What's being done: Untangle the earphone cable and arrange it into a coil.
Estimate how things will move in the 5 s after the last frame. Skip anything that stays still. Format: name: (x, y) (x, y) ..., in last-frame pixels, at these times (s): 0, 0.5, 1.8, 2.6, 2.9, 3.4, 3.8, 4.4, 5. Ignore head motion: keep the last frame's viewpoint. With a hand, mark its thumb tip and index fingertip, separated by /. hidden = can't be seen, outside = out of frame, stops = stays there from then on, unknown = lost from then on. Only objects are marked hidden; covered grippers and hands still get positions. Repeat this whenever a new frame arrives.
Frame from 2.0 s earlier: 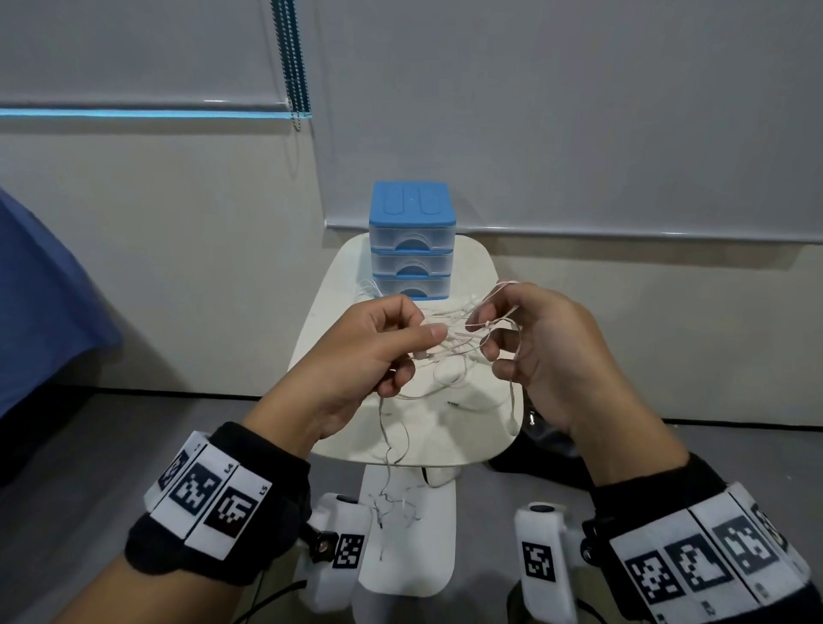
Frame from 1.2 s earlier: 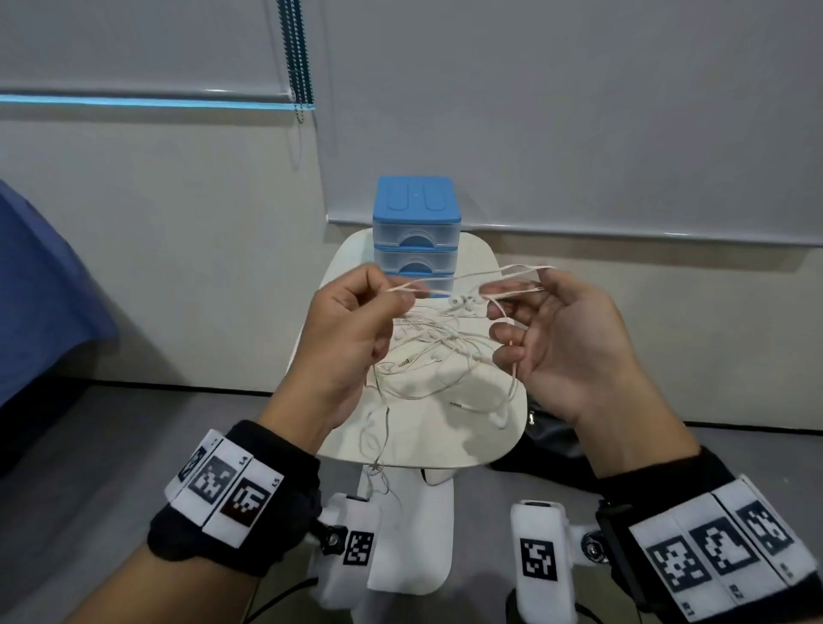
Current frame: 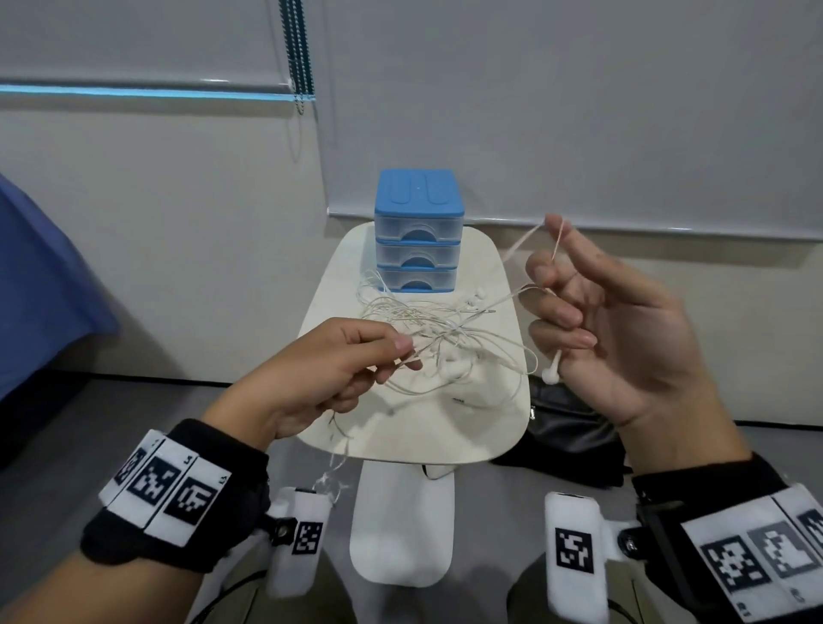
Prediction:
white wired earphones: (463, 322) (488, 318) (472, 227) (411, 258) (391, 236) (410, 246) (438, 237) (489, 196) (467, 188)
left hand: (410, 342)/(416, 367) (422, 381)/(428, 362) (384, 235)/(397, 242) (329, 218)/(348, 220) (378, 212)/(420, 198) (410, 236)/(443, 208) (374, 241)/(381, 244) (256, 211)/(265, 213) (510, 210)/(520, 204)
right hand: (570, 251)/(550, 223) (586, 209)/(582, 175) (598, 187)/(587, 139) (604, 272)/(595, 267) (520, 326)/(504, 315) (437, 267)/(418, 251) (479, 179)/(501, 200) (731, 37)/(727, 46) (495, 89)/(486, 125)

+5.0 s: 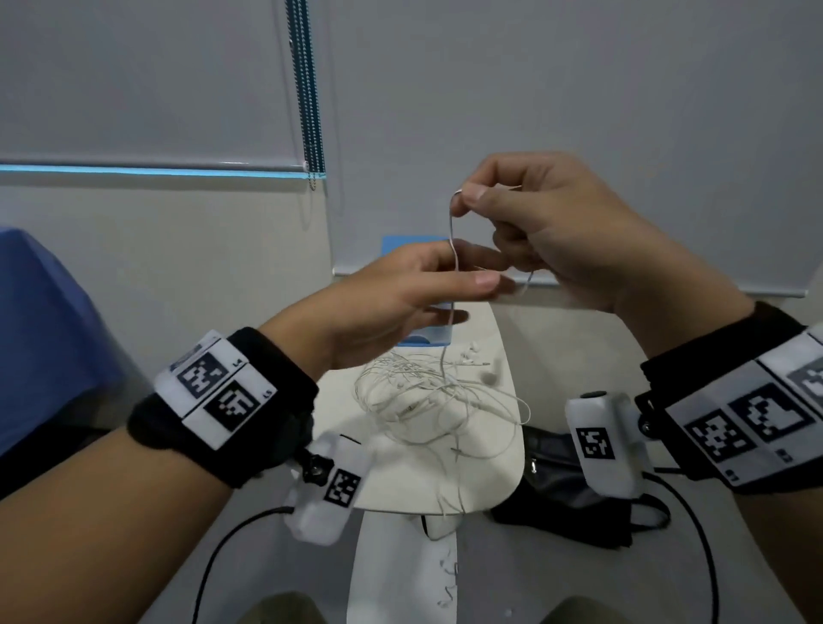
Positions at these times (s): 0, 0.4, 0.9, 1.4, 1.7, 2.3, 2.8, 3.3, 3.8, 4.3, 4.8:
white wired earphones: (454, 264) (441, 307) (429, 300) (399, 294) (419, 323) (493, 338) (474, 371) (425, 395) (436, 378) (429, 367) (440, 371)
left hand: (490, 282)/(499, 276) (435, 329)/(430, 355) (376, 268)/(382, 301) (465, 119)/(482, 169) (450, 186)/(453, 201) (439, 448)/(444, 430) (470, 390)/(482, 408) (430, 357)/(453, 341) (423, 332)/(442, 329) (392, 288)/(400, 303) (435, 285)/(431, 300)
right hand: (473, 191)/(467, 218) (588, 172)/(575, 186) (592, 247)/(591, 258) (425, 406)/(409, 365) (413, 306)/(412, 350) (556, 188)/(516, 212) (552, 222)/(543, 248) (486, 359)/(483, 327) (446, 345)/(449, 334) (473, 381)/(476, 372) (434, 318)/(435, 331)

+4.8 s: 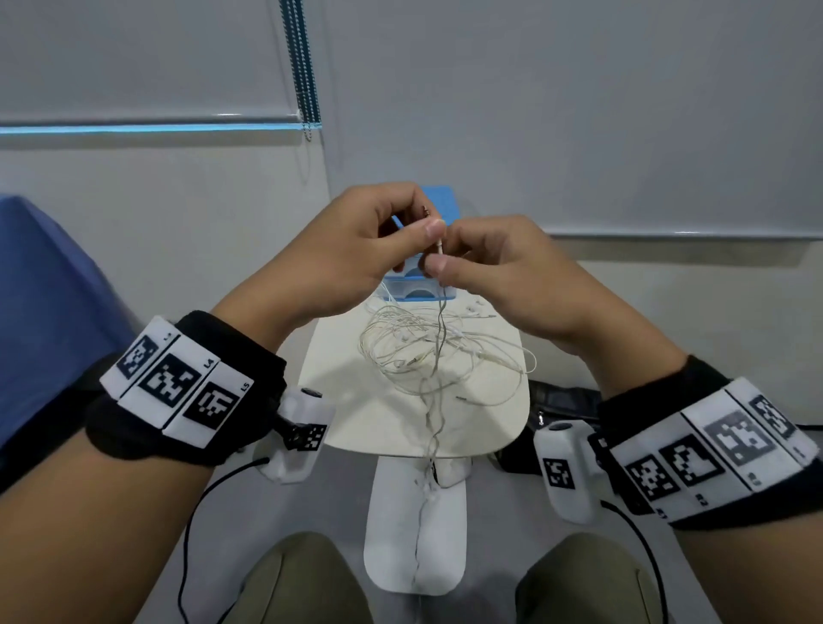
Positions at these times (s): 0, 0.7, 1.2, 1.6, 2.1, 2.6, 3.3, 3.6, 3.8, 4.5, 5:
white wired earphones: (440, 315) (431, 315) (428, 351) (452, 335) (458, 327) (440, 319) (478, 324) (472, 289) (437, 280) (459, 314) (416, 359)
left hand: (432, 225)/(429, 243) (458, 335)/(452, 339) (422, 337)/(436, 369) (409, 321)/(422, 337) (414, 301)/(416, 312) (375, 261)/(380, 276) (346, 300)/(348, 334) (402, 331)/(426, 307) (460, 296)/(477, 321) (375, 328)/(386, 354) (421, 327)/(414, 356)
right hand: (432, 261)/(434, 275) (487, 133)/(462, 135) (517, 224)/(521, 231) (445, 327)/(457, 348) (460, 318)/(456, 342) (487, 240)/(483, 282) (522, 164)/(501, 230) (455, 79)/(419, 156) (464, 51)/(417, 124) (584, 165)/(595, 180) (460, 349)/(466, 359)

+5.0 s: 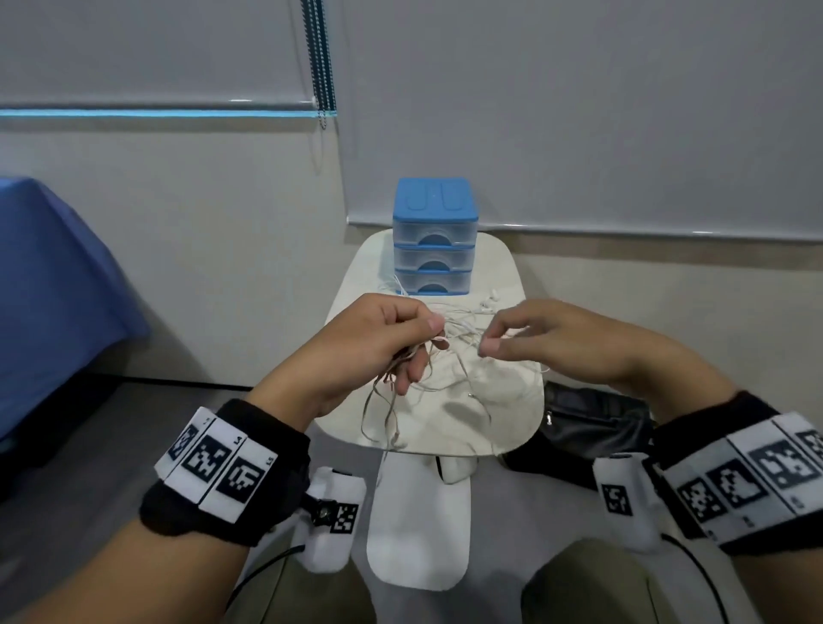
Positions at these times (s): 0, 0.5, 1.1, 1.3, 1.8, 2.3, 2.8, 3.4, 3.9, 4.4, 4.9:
white wired earphones: (431, 354) (423, 346) (431, 343) (427, 333) (429, 332) (433, 336) (435, 340) (437, 333) (448, 330) (458, 320) (446, 313)
left hand: (437, 321)/(428, 352) (415, 339)/(406, 356) (430, 310)/(422, 332) (411, 305)/(399, 328) (417, 284)/(409, 308) (419, 290)/(415, 317) (427, 326)/(420, 304) (422, 301)/(406, 280) (436, 284)/(431, 289) (459, 291)/(463, 271) (425, 250)/(424, 262)
right hand: (476, 346)/(482, 356) (510, 276)/(523, 298) (431, 339)/(451, 361) (466, 284)/(474, 325) (473, 304)/(472, 280) (439, 325)/(445, 329) (444, 330)/(451, 334) (446, 321)/(449, 330) (453, 316)/(458, 326) (457, 300)/(471, 314) (463, 305)/(469, 314)

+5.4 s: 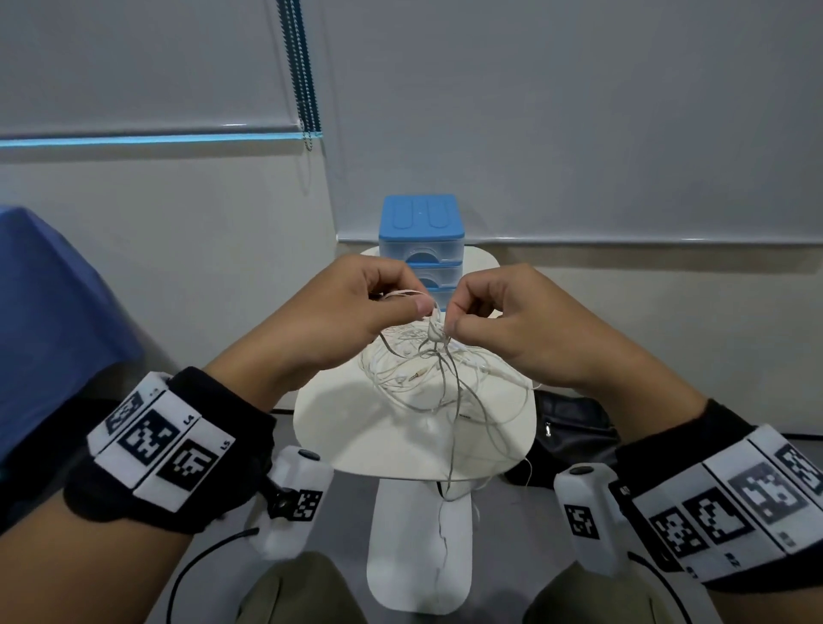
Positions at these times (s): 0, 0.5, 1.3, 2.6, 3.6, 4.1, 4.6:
white wired earphones: (440, 340) (437, 315) (461, 293) (463, 304) (465, 302) (485, 297) (468, 287)
left hand: (427, 304)/(424, 316) (433, 265)/(428, 281) (436, 276)/(452, 272) (443, 294)/(435, 284) (435, 276)/(458, 265) (423, 276)/(441, 268) (374, 274)/(399, 262)
right hand: (451, 327)/(455, 337) (430, 298)/(443, 279) (466, 268)/(466, 266) (454, 282)/(459, 280) (453, 280)/(458, 271) (483, 253)/(481, 259) (456, 273)/(463, 274)

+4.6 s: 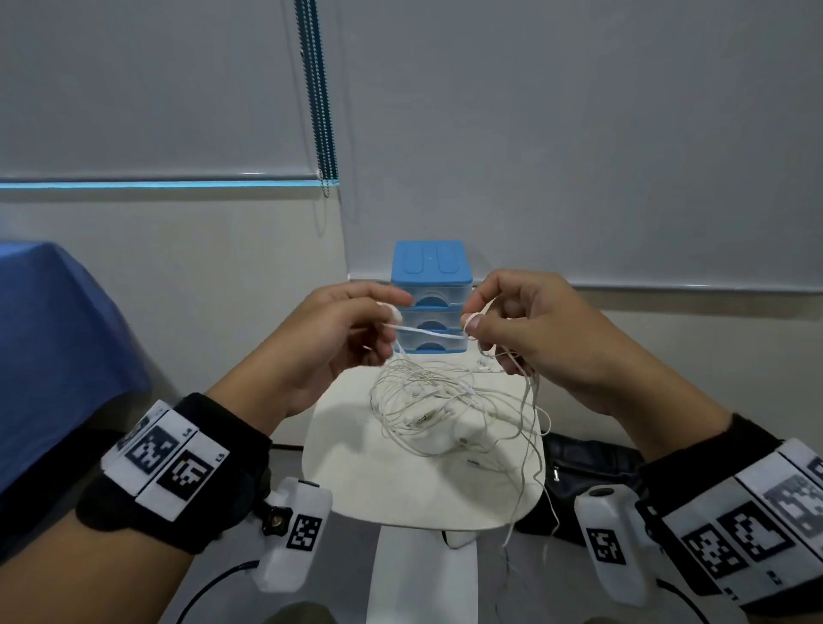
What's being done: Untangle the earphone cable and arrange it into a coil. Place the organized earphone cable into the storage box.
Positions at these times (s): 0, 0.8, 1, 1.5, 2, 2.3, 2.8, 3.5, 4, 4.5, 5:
white wired earphones: (478, 337) (466, 352) (465, 359) (440, 361) (449, 373) (436, 377) (424, 375) (461, 356) (440, 363) (431, 355) (437, 350)
left hand: (389, 322)/(413, 310) (453, 320)/(460, 335) (446, 324)/(456, 339) (433, 324)/(432, 326) (413, 296)/(420, 295) (411, 306)/(432, 304) (412, 289)/(425, 284) (451, 367)/(439, 329) (426, 283)/(429, 303) (416, 254)/(431, 274) (380, 343)/(390, 370)
right hand: (467, 323)/(474, 325) (460, 319)/(474, 326) (457, 322)/(470, 329) (442, 318)/(449, 332) (453, 410)/(479, 425) (456, 394)/(478, 409) (422, 393)/(443, 418) (471, 322)/(480, 351) (460, 367)/(464, 378) (426, 381)/(418, 393) (450, 346)/(434, 340)

